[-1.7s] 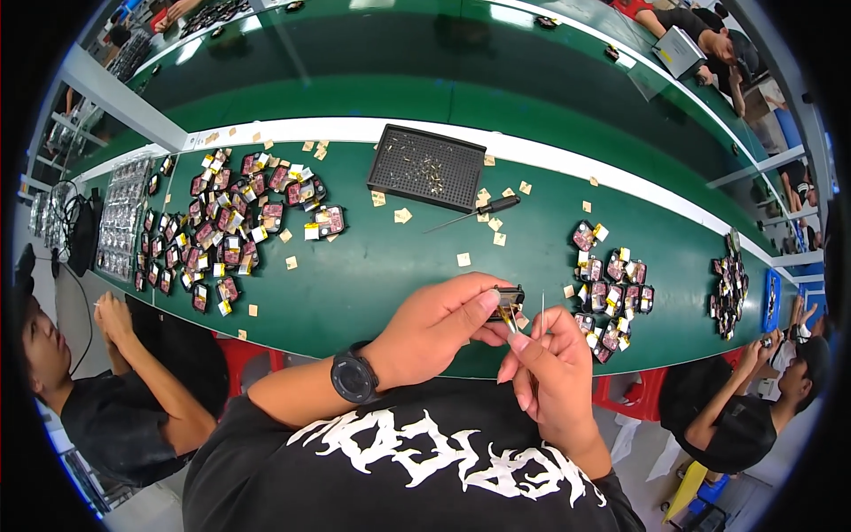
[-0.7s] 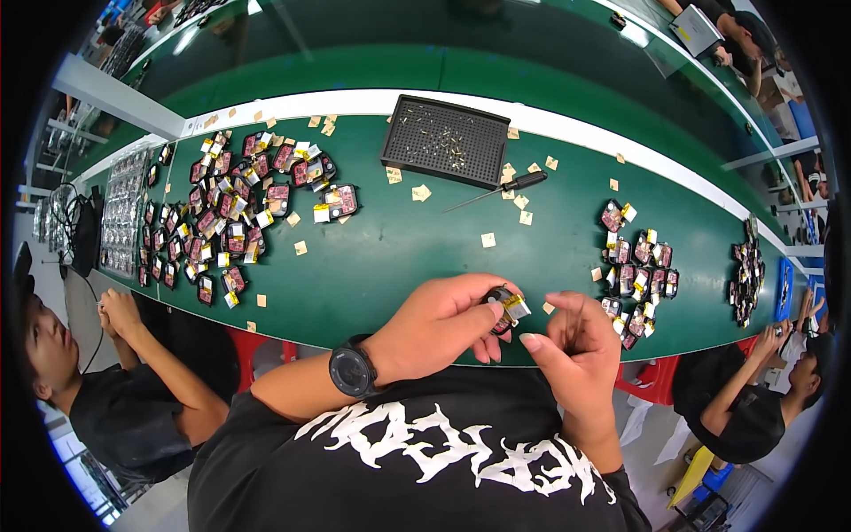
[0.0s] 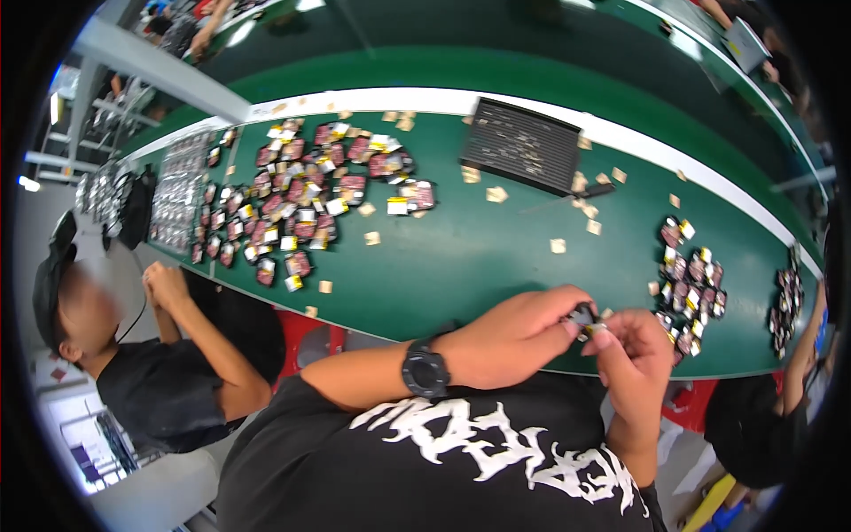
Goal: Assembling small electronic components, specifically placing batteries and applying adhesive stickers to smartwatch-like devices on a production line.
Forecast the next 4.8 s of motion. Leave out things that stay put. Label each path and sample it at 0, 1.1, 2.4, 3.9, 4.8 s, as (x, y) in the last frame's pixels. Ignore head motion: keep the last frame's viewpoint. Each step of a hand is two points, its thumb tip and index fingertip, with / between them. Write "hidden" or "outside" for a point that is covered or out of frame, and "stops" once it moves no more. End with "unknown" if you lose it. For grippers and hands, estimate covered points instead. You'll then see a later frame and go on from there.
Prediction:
black smartwatch case with red board and battery: (584, 321) (575, 321) (560, 332) (346, 194) hidden
black smartwatch case with red board and battery: (677, 346) (677, 346) (677, 346) (677, 346) (693, 337)
left hand: (572, 330)/(589, 313) (558, 336)/(576, 319) (569, 334)/(575, 312) (345, 213)/(334, 185) (259, 143)/(253, 136)
right hand: (599, 332)/(604, 325) (572, 339)/(579, 324) (581, 339)/(572, 339) (697, 359)/(712, 346) (664, 352)/(676, 340)

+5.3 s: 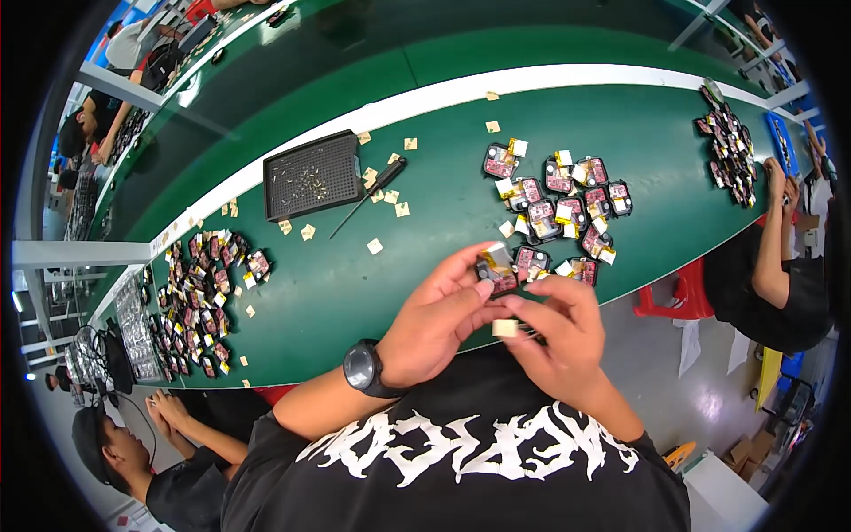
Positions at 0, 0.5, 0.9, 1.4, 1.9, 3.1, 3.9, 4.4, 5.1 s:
black smartwatch case with red board and battery: (497, 270) (498, 287) (488, 287) (503, 292) (477, 298) (478, 311) (454, 314) (407, 320) (255, 300)
black smartwatch case with red board and battery: (531, 262) (531, 262) (531, 262) (531, 262) (531, 262) (531, 262) (531, 262) (531, 262) (553, 259)
metal tweezers: (527, 331) (531, 317) (535, 306) (542, 331) (537, 318) hidden (521, 299) hidden hidden
left hand: (484, 278)/(503, 246) (497, 301)/(509, 261) (489, 294)/(507, 272) (492, 302)/(505, 281) (472, 301)/(496, 285) (483, 320)/(503, 289) (468, 325)/(479, 288) (431, 335)/(457, 285) (279, 297)/(265, 284)
right hand: (507, 328)/(513, 307) (563, 286)/(552, 339) (538, 311)/(543, 306) (513, 312)/(537, 308) (516, 320)/(536, 303) (501, 320)/(500, 309) (486, 310)/(487, 306) (542, 300)/(552, 289) (567, 271)/(556, 249)

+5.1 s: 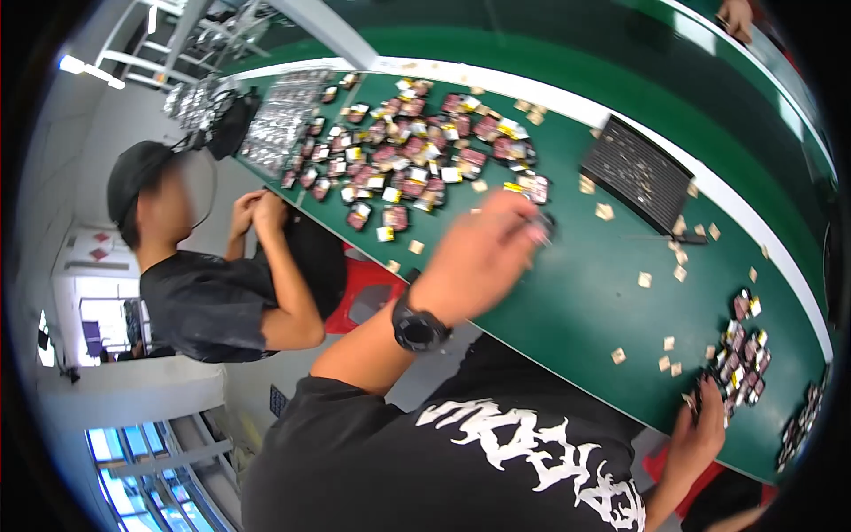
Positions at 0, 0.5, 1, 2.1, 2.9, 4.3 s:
black smartwatch case with red board and battery: (539, 227) (327, 144) hidden hidden hidden hidden
black smartwatch case with red board and battery: (701, 390) (685, 386) (663, 374) (676, 381) (665, 378) (655, 397)
metal tweezers: hidden (679, 428) (642, 433) (668, 425) hidden hidden
left hand: (531, 235)/(528, 211) (333, 137)/(327, 144) (660, 375)/(674, 363) (657, 375)/(684, 365) (655, 380)/(670, 370) (641, 398)/(660, 389)
right hand: (696, 404)/(707, 385) (682, 404)/(693, 389) (645, 400)/(653, 392) (668, 397)/(673, 405) (668, 418)/(682, 418) (648, 415)/(659, 421)

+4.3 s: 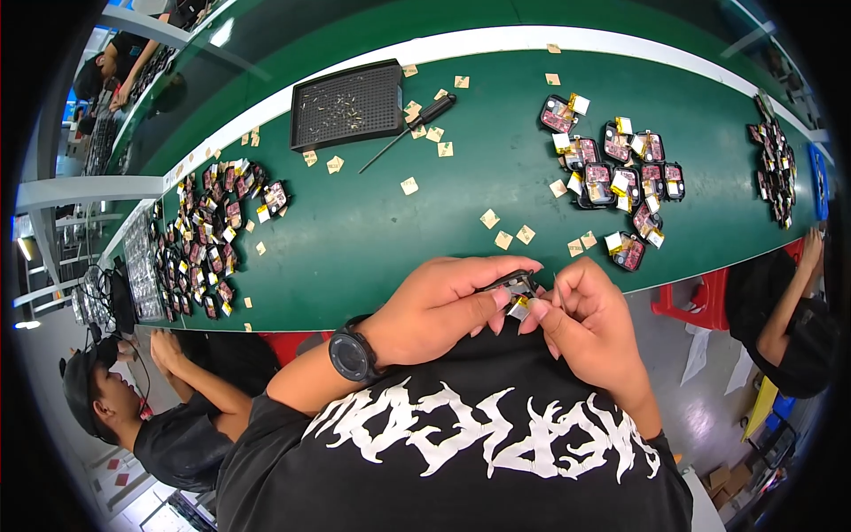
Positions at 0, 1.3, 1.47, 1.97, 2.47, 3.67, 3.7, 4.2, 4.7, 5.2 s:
black smartwatch case with red board and battery: (513, 286) (513, 280) (516, 281) (511, 289) (501, 288) (178, 267) (180, 263) hidden hidden hidden
black smartwatch case with red board and battery: (628, 251) (628, 251) (628, 251) (628, 251) (628, 251) (656, 246) (656, 252) (483, 274) (502, 268) (511, 254)
left hand: (502, 296)/(530, 270) (503, 294)/(529, 257) (501, 302)/(531, 251) (501, 304)/(530, 259) (496, 303)/(523, 270) (182, 263)/(180, 265) (182, 263)/(179, 267) (377, 265)/(427, 232) (508, 294)/(514, 238) (523, 271)/(526, 239)
right hand: (536, 304)/(558, 300) (526, 296)/(529, 284) (528, 296)/(529, 282) (519, 291)/(527, 281) (516, 290)/(513, 281) (663, 272)/(661, 250) (661, 272)/(659, 250) (498, 311)/(486, 297) (620, 270)/(594, 328) (582, 289)/(570, 289)

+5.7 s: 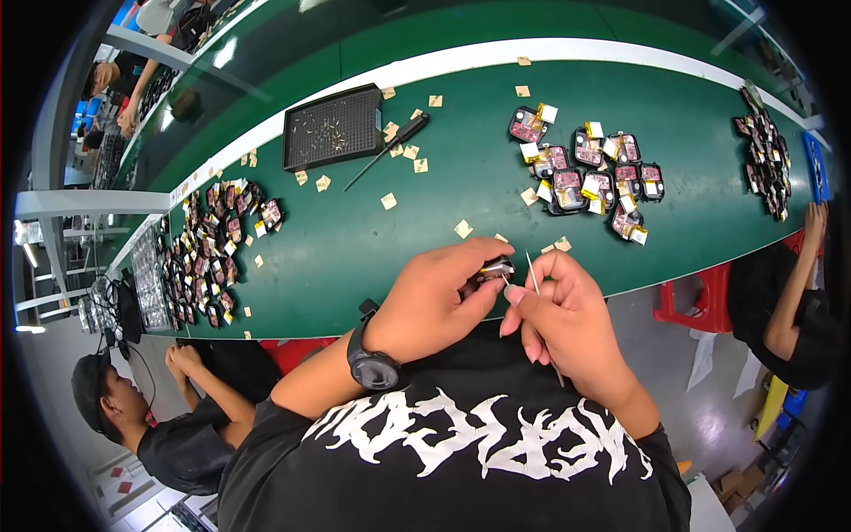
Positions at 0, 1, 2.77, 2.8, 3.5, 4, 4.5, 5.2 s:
black smartwatch case with red board and battery: (495, 270) (492, 289) (533, 293) (531, 294) (534, 287) (549, 300) (553, 304) (556, 309)
metal tweezers: (543, 313) hidden (575, 298) (573, 298) (596, 296) (607, 308) stops
left hand: (495, 285)/(502, 249) (489, 305)/(503, 278) (504, 320)/(535, 271) (504, 322)/(536, 270) (523, 310)/(534, 272) (534, 316)/(558, 282) (521, 327)/(562, 285) (545, 322)/(568, 293)
right hand: (512, 292)/(528, 290) (513, 305)/(510, 271) (527, 304)/(531, 290) (528, 301)/(533, 286) (558, 291)/(554, 286) (561, 304)/(565, 303) (565, 306)/(570, 305) (561, 323)/(576, 318)

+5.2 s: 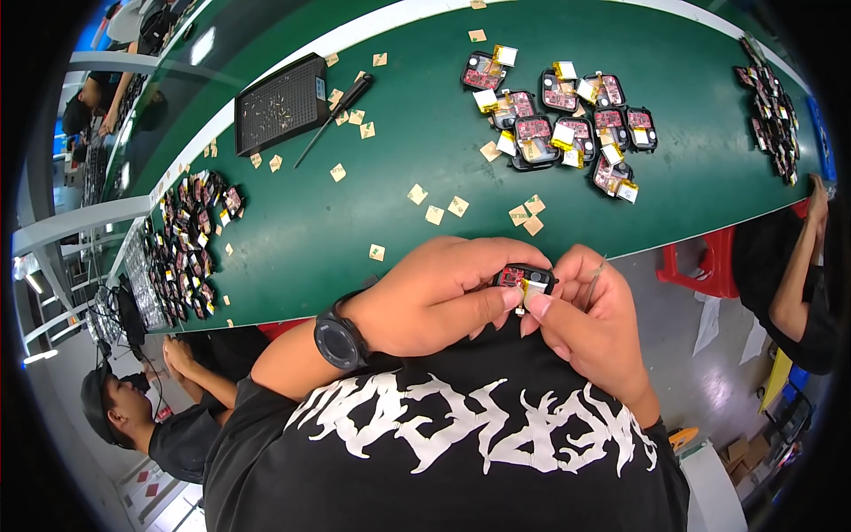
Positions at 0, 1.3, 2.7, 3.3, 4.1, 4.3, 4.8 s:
black smartwatch case with red board and battery: (525, 283) (519, 302) (519, 309) (515, 316) (514, 314) (509, 311) (506, 312)
metal tweezers: (592, 287) hidden (544, 341) (526, 349) (528, 347) (524, 342) (519, 346)
left hand: (514, 298)/(542, 263) (481, 327)/(538, 266) (467, 329)/(528, 272) (481, 340)/(526, 280) (482, 338)/(529, 284) (478, 332)/(525, 277) (475, 334)/(522, 279)
right hand: (535, 298)/(554, 292) (551, 315)/(570, 281) (572, 365)/(575, 329) (553, 369)/(551, 336) (556, 374)/(556, 335) (551, 363)/(550, 330) (548, 364)/(544, 333)

